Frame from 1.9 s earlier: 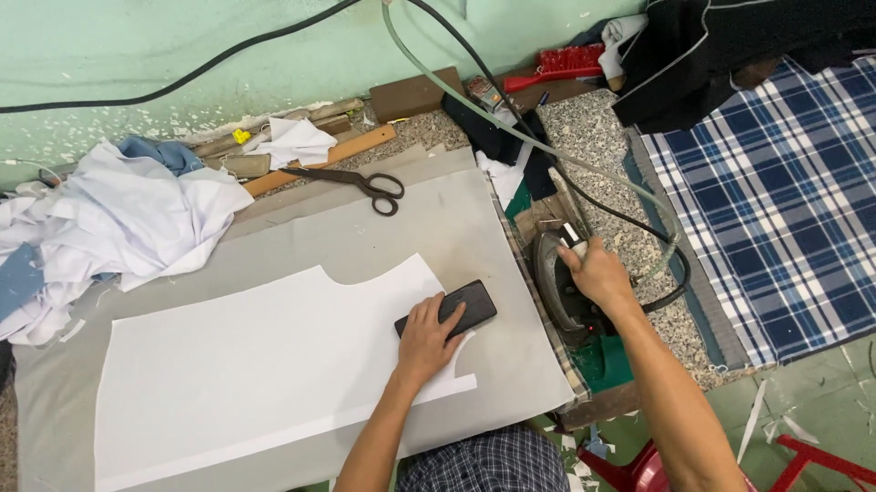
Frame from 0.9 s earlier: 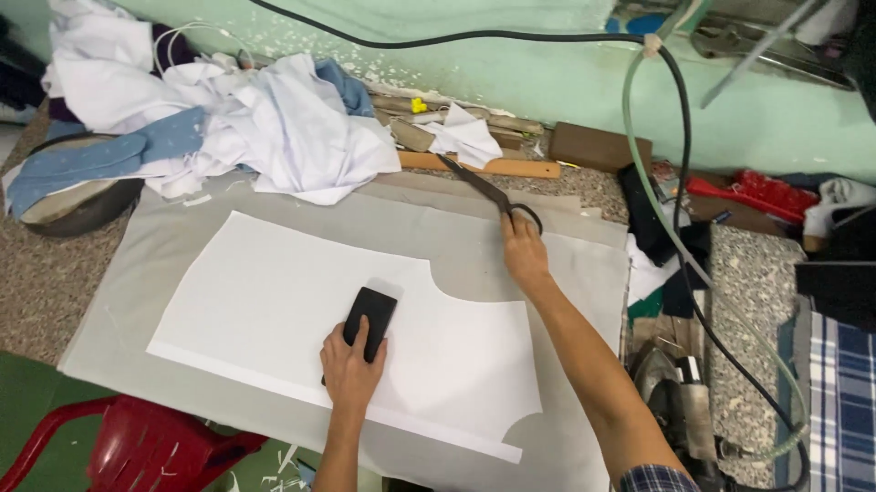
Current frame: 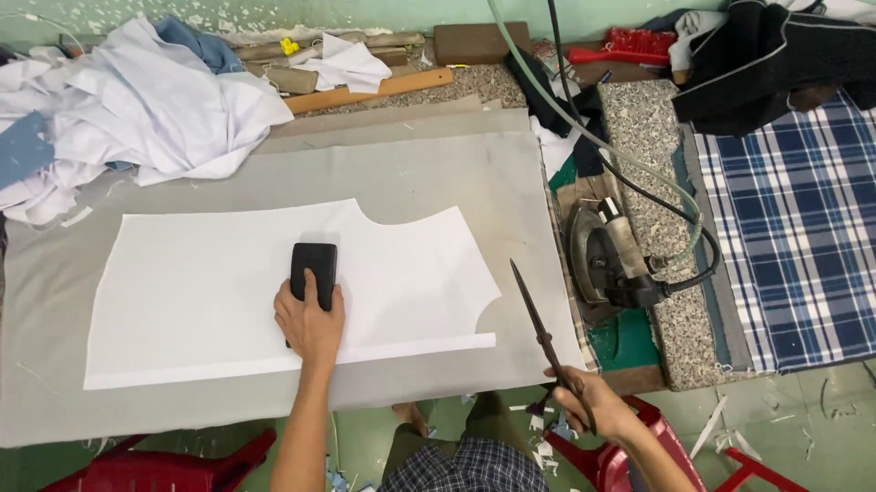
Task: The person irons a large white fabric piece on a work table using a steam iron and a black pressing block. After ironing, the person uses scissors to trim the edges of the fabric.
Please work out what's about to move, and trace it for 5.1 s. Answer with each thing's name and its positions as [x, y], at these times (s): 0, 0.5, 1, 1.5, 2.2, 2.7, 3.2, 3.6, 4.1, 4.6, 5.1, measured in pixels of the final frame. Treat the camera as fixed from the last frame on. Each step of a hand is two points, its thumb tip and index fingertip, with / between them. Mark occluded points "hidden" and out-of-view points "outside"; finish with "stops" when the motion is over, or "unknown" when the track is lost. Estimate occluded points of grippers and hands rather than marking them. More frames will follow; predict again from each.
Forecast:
large dark tailor's scissors: [547, 347] [567, 364] [548, 349] [529, 334] [525, 332] [519, 321] [508, 298] [501, 289] [493, 276] [518, 261] [282, 367]
left hand: [337, 289]/[308, 271] [489, 327]/[471, 302] [491, 297]/[491, 289] [489, 300]/[493, 291] [490, 299]/[493, 291] [491, 297]/[492, 290] [492, 293]/[491, 289] [492, 293]/[491, 289] [491, 293]/[490, 289] [492, 303]/[489, 298] [233, 366]/[205, 351]
right hand: [554, 390]/[543, 375] [583, 395]/[577, 385] [571, 390]/[560, 382] [541, 371]/[537, 374] [536, 373]/[528, 382] [529, 363]/[526, 372] [521, 337]/[515, 346] [514, 330]/[511, 340] [504, 315]/[503, 327] [525, 303]/[520, 302] [322, 383]/[339, 379]

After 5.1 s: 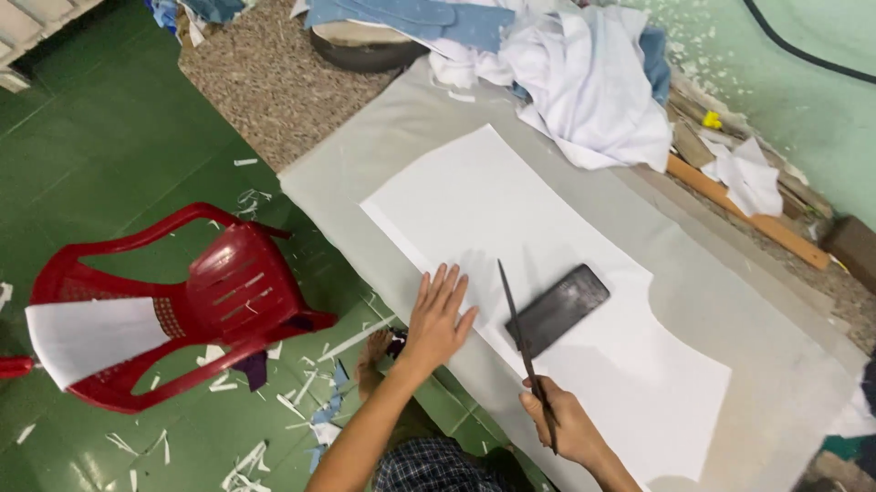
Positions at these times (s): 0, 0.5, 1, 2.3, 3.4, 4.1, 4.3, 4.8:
large dark tailor's scissors: [527, 358] [356, 271] [341, 266] outside outside outside outside outside
left hand: [476, 309]/[466, 276] [343, 215]/[350, 191] [343, 218]/[348, 195] [625, 374]/[660, 355] stops
right hand: [522, 394]/[520, 397] [348, 291]/[341, 311] [321, 284]/[321, 306] outside outside outside outside outside

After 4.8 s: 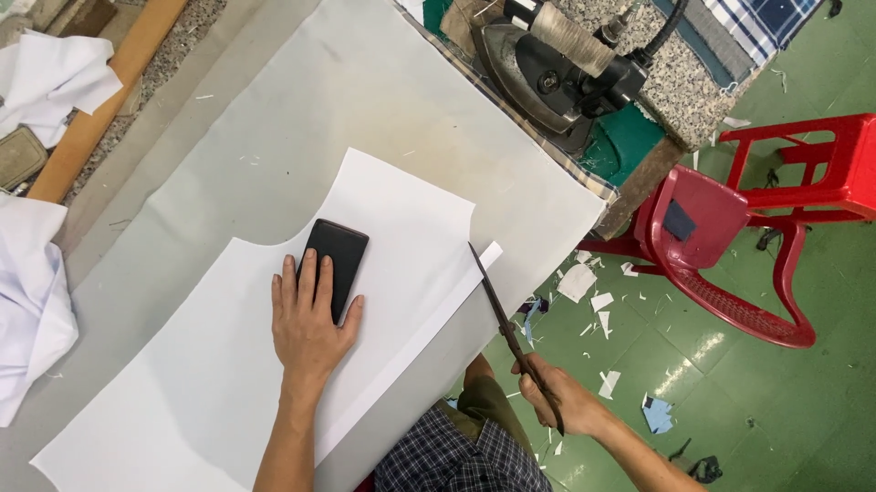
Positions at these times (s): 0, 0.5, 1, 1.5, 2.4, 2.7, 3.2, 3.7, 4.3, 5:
black rectangular pressing block: [327, 280] [327, 280] [327, 280] [327, 280] [327, 280] [329, 275] [399, 253] [367, 279] [355, 284] [357, 286]
large dark tailor's scissors: [509, 338] [515, 342] [508, 345] [510, 338] [561, 328] [541, 342] [621, 330] [578, 363] [537, 341] [529, 345]
left hand: [358, 293]/[327, 259] [358, 293]/[327, 259] [359, 294]/[328, 260] [359, 293]/[328, 259] [356, 297]/[325, 262] [345, 294]/[325, 264] [437, 265]/[405, 236] [405, 284]/[376, 257] [380, 284]/[349, 262] [379, 283]/[348, 260]
right hand: [522, 379]/[510, 378] [526, 385]/[513, 381] [514, 389]/[505, 391] [516, 380]/[507, 382] [546, 368]/[528, 353] [550, 384]/[533, 371] [631, 374]/[607, 365] [604, 402]/[585, 390] [551, 383]/[540, 382] [536, 385]/[532, 388]

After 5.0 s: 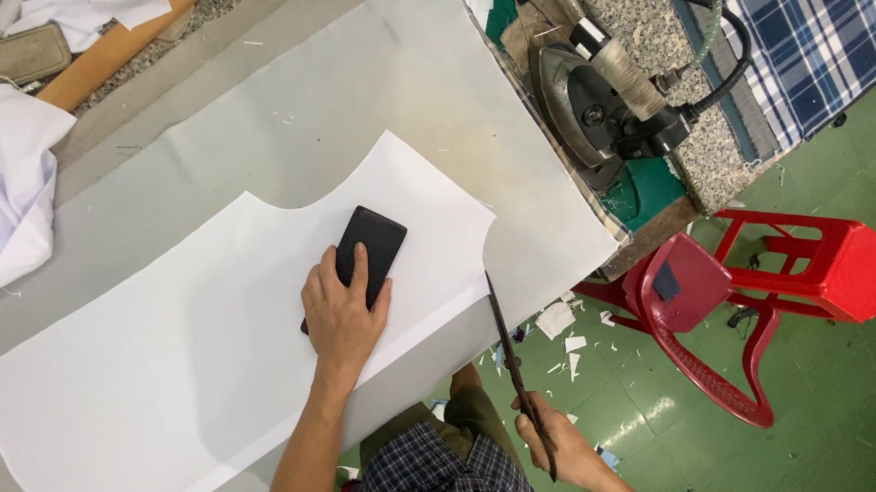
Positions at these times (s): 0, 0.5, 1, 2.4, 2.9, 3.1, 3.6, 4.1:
black rectangular pressing block: [353, 275] [354, 274] [354, 275] [352, 276] [349, 277] [351, 276] [261, 137] [230, 83]
large dark tailor's scissors: [516, 372] [515, 365] [508, 369] [483, 353] [468, 353] [525, 362] [508, 270] [385, 61]
left hand: [384, 276]/[360, 244] [385, 275]/[361, 245] [386, 276]/[361, 244] [383, 276]/[357, 244] [381, 278]/[356, 246] [381, 281]/[355, 248] [288, 188]/[266, 151] [230, 475]/[216, 477]
right hand: [517, 414]/[510, 416] [518, 407]/[510, 408] [509, 412]/[502, 414] [477, 393]/[465, 395] [463, 392]/[445, 386] [513, 388]/[490, 376] [498, 319]/[496, 302] [395, 125]/[408, 78]

